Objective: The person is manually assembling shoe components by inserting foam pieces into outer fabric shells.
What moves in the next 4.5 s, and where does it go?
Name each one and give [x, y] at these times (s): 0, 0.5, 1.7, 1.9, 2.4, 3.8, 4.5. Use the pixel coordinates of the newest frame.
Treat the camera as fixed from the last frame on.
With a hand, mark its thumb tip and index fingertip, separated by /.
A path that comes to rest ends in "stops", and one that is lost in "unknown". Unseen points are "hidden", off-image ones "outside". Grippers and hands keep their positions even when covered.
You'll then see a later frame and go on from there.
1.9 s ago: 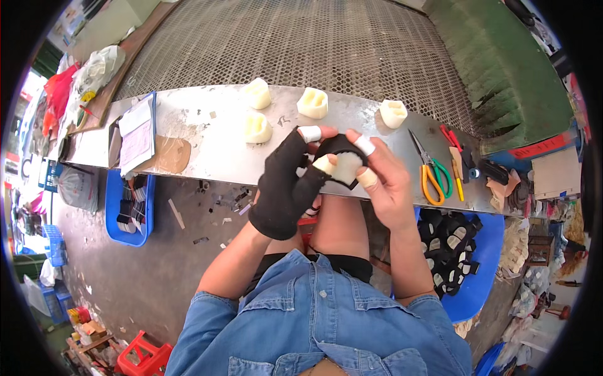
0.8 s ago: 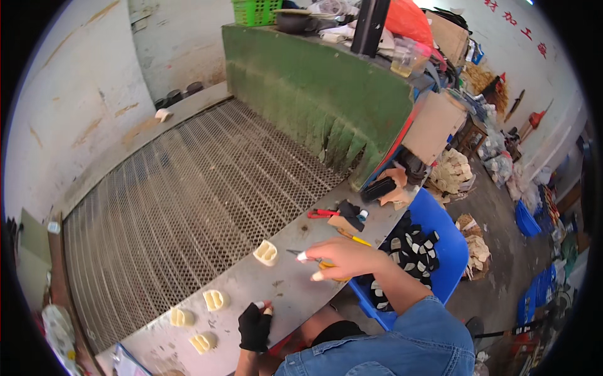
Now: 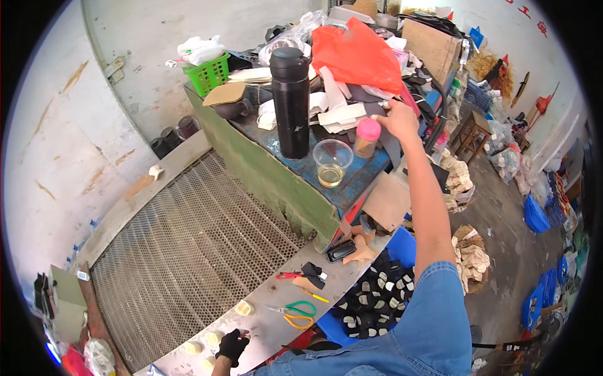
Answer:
banded bundle of black fabric strips: hidden hidden [299, 69] [301, 55] [317, 28] [107, 239] [173, 308]
silver fabric strip: hidden hidden hidden hidden [331, 19] [118, 249] [177, 312]
bunch of white fabric strips: hidden hidden [264, 71] [269, 69] [296, 55] [169, 252] [201, 301]
left hand: [248, 339]/[245, 334] [230, 332]/[228, 329] [241, 323]/[240, 319] [242, 326]/[241, 322] [239, 325]/[238, 321] [112, 269]/[108, 245] [176, 327]/[174, 313]
right hand: [374, 115]/[384, 109] [375, 84]/[371, 77] [304, 65]/[308, 65] [308, 50]/[310, 48] [337, 5]/outside [91, 215]/[85, 203] [186, 318]/[179, 305]

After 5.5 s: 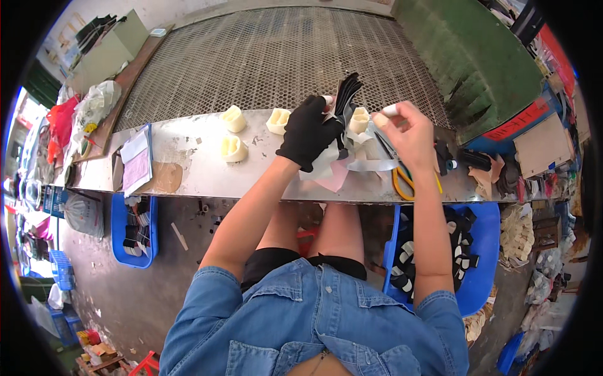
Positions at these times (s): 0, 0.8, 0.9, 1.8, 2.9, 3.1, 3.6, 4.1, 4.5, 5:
banded bundle of black fabric strips: [343, 108] [347, 115] [353, 115] [336, 104] [343, 105] [341, 111] [355, 122] stops
silver fabric strip: [369, 164] [364, 117] [372, 118] [417, 132] stops
bunch of white fabric strips: [358, 143] hidden hidden [364, 141] [364, 130] [386, 152] [405, 183] [394, 178] [400, 177] [402, 175]
pink fabric piece: [334, 176] [344, 178] [343, 178] [353, 171] [362, 178] [349, 179] [342, 188] stops
left hand: [338, 125]/[332, 103] [336, 129]/[336, 110] [339, 127]/[339, 109] [328, 118]/[330, 108] [347, 110]/[347, 100] [338, 120]/[337, 105] [341, 133]/[352, 108] [360, 156]/[364, 140] [349, 140]/[349, 139] [348, 146]/[347, 144]
right hand: [374, 120]/[381, 112] [359, 124]/[360, 124] [367, 125]/[365, 125] [432, 129]/[443, 116] [363, 152]/[374, 123] [385, 144]/[384, 122] [390, 161]/[386, 154] [386, 149]/[370, 149] [385, 158]/[372, 155] [382, 156]/[372, 151]

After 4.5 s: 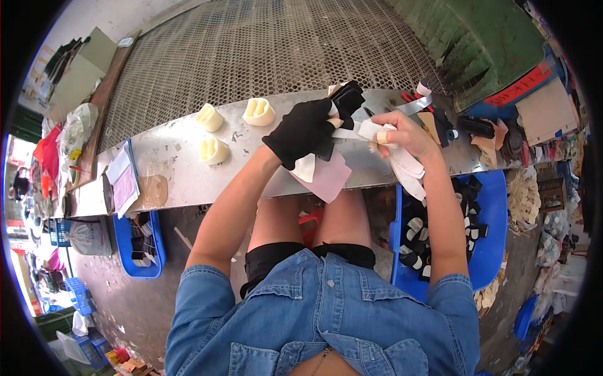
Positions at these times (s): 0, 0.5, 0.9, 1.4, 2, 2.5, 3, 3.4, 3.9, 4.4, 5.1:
banded bundle of black fabric strips: [345, 102] [345, 102] [345, 102] [345, 102] [345, 102] [345, 102] [345, 102] [345, 102] [345, 102] [345, 102] [324, 99]
bunch of white fabric strips: [398, 155] [401, 153] [392, 165] [375, 167] [367, 170] [365, 166] [367, 161] [361, 164] [368, 163] [369, 159] [411, 117]
left hand: [335, 123]/[335, 122] [335, 130]/[334, 128] [335, 141]/[346, 124] [335, 142]/[330, 129] [327, 137]/[325, 125] [328, 141]/[327, 126] [317, 130]/[316, 117] [324, 139]/[325, 125] [304, 122]/[296, 118] [323, 120]/[316, 114] [290, 74]/[305, 71]
right hand: [378, 139]/[364, 137] [375, 137]/[363, 132] [367, 149]/[353, 138] [357, 152]/[348, 146] [350, 152]/[344, 147] [349, 147]/[340, 144] [354, 139]/[345, 133] [345, 149]/[341, 141] [355, 144]/[351, 138] [352, 138]/[342, 132] [410, 104]/[418, 89]

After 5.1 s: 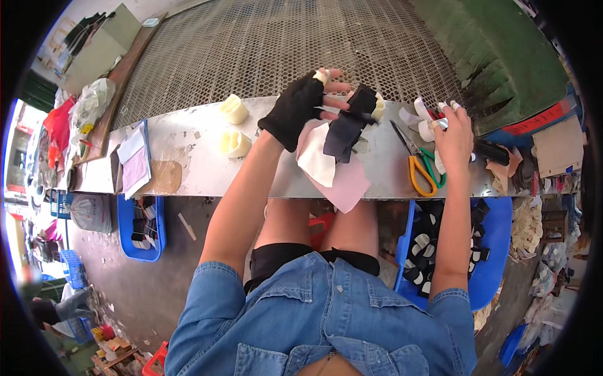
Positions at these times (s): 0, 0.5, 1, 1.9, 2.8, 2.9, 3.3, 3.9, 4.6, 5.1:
banded bundle of black fabric strips: [356, 108] [354, 111] [367, 133] [359, 158] [362, 195] [369, 201] [380, 211] [335, 239] [288, 230] [307, 203]
pink fabric piece: [345, 184] [345, 184] [345, 184] [345, 184] [282, 169] [321, 166] [295, 243] [149, 145] [163, 146] [163, 146]
thin white scrap: hidden hidden hidden hidden hidden hidden hidden hidden [268, 198] [256, 226]
left hand: [327, 78]/[341, 77] [313, 148]/[316, 127] [297, 169]/[301, 160] [284, 168]/[291, 155] [292, 212]/[301, 111] [320, 221]/[352, 140] [314, 201]/[317, 173] [115, 140]/[131, 138] [271, 240]/[247, 195] [237, 224]/[241, 203]
right hand: [435, 123]/[444, 110] [360, 130]/[356, 121] [396, 121]/[394, 130] [378, 169]/[379, 144] [374, 200]/[366, 180] [385, 207]/[375, 186] [392, 213]/[377, 174] [366, 227]/[359, 210] [314, 217]/[318, 195] [339, 190]/[331, 170]

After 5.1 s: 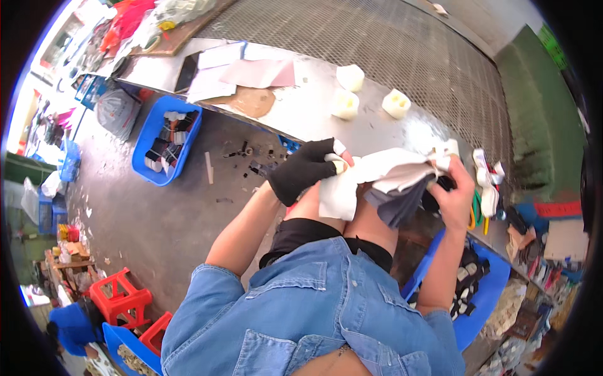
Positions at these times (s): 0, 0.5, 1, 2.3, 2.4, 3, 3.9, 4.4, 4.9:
banded bundle of black fabric strips: [415, 180] [415, 176] [428, 172] [395, 174] [393, 172] [393, 154] [389, 142] [280, 75] [271, 83]
thin white scrap: [344, 183] [319, 152] [357, 196] [300, 40] stops
dark navy fabric strip: hidden hidden hidden hidden hidden hidden [400, 185] [418, 184] [417, 168]
dark navy fabric strip: hidden hidden hidden hidden hidden hidden hidden [395, 171] [402, 153]
cream heel block: [447, 149] [447, 149] [447, 149] [447, 149] [447, 149] [437, 134] stops
left hand: [341, 170]/[350, 155] [304, 143]/[310, 135] [364, 183]/[366, 169] [390, 162]/[395, 163] [386, 155]/[393, 158] [377, 126]/[401, 140] [370, 119]/[392, 126] [264, 56]/[281, 59] [396, 157]/[392, 130]
right hand: [432, 184]/[435, 166] [428, 189]/[428, 166] [438, 172]/[445, 151] [402, 185]/[402, 183] [398, 189]/[398, 186] [443, 135]/[442, 136] [402, 173]/[407, 160] [421, 171]/[418, 173] [422, 157]/[420, 154]

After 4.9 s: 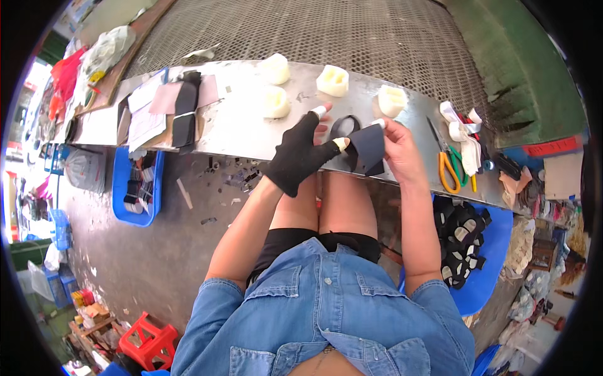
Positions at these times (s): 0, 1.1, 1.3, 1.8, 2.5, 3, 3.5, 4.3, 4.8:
dark navy fabric strip: [368, 147] [373, 141] [357, 140] [362, 139] [367, 149] [347, 137] [349, 141] [295, 123] [316, 120]
dark navy fabric strip: [345, 136] [432, 143] stops
cream heel block: [392, 100] [392, 100] [392, 100] [392, 100] [392, 100] [392, 100] [392, 100] [388, 99] [345, 168]
left hand: [338, 145]/[326, 114] [325, 156]/[325, 148] [341, 162]/[339, 149] [312, 152]/[311, 155] [342, 159]/[367, 175] [343, 136]/[349, 132] [337, 163]/[342, 165] [291, 116]/[305, 115] [314, 113]/[337, 118]
right hand: [371, 133]/[367, 130] [375, 149]/[379, 139] [367, 155]/[371, 136] [397, 130]/[389, 126] [386, 149]/[377, 149] [376, 148]/[372, 138] [368, 144]/[367, 140] [384, 103]/[401, 89] [349, 187]/[363, 141]

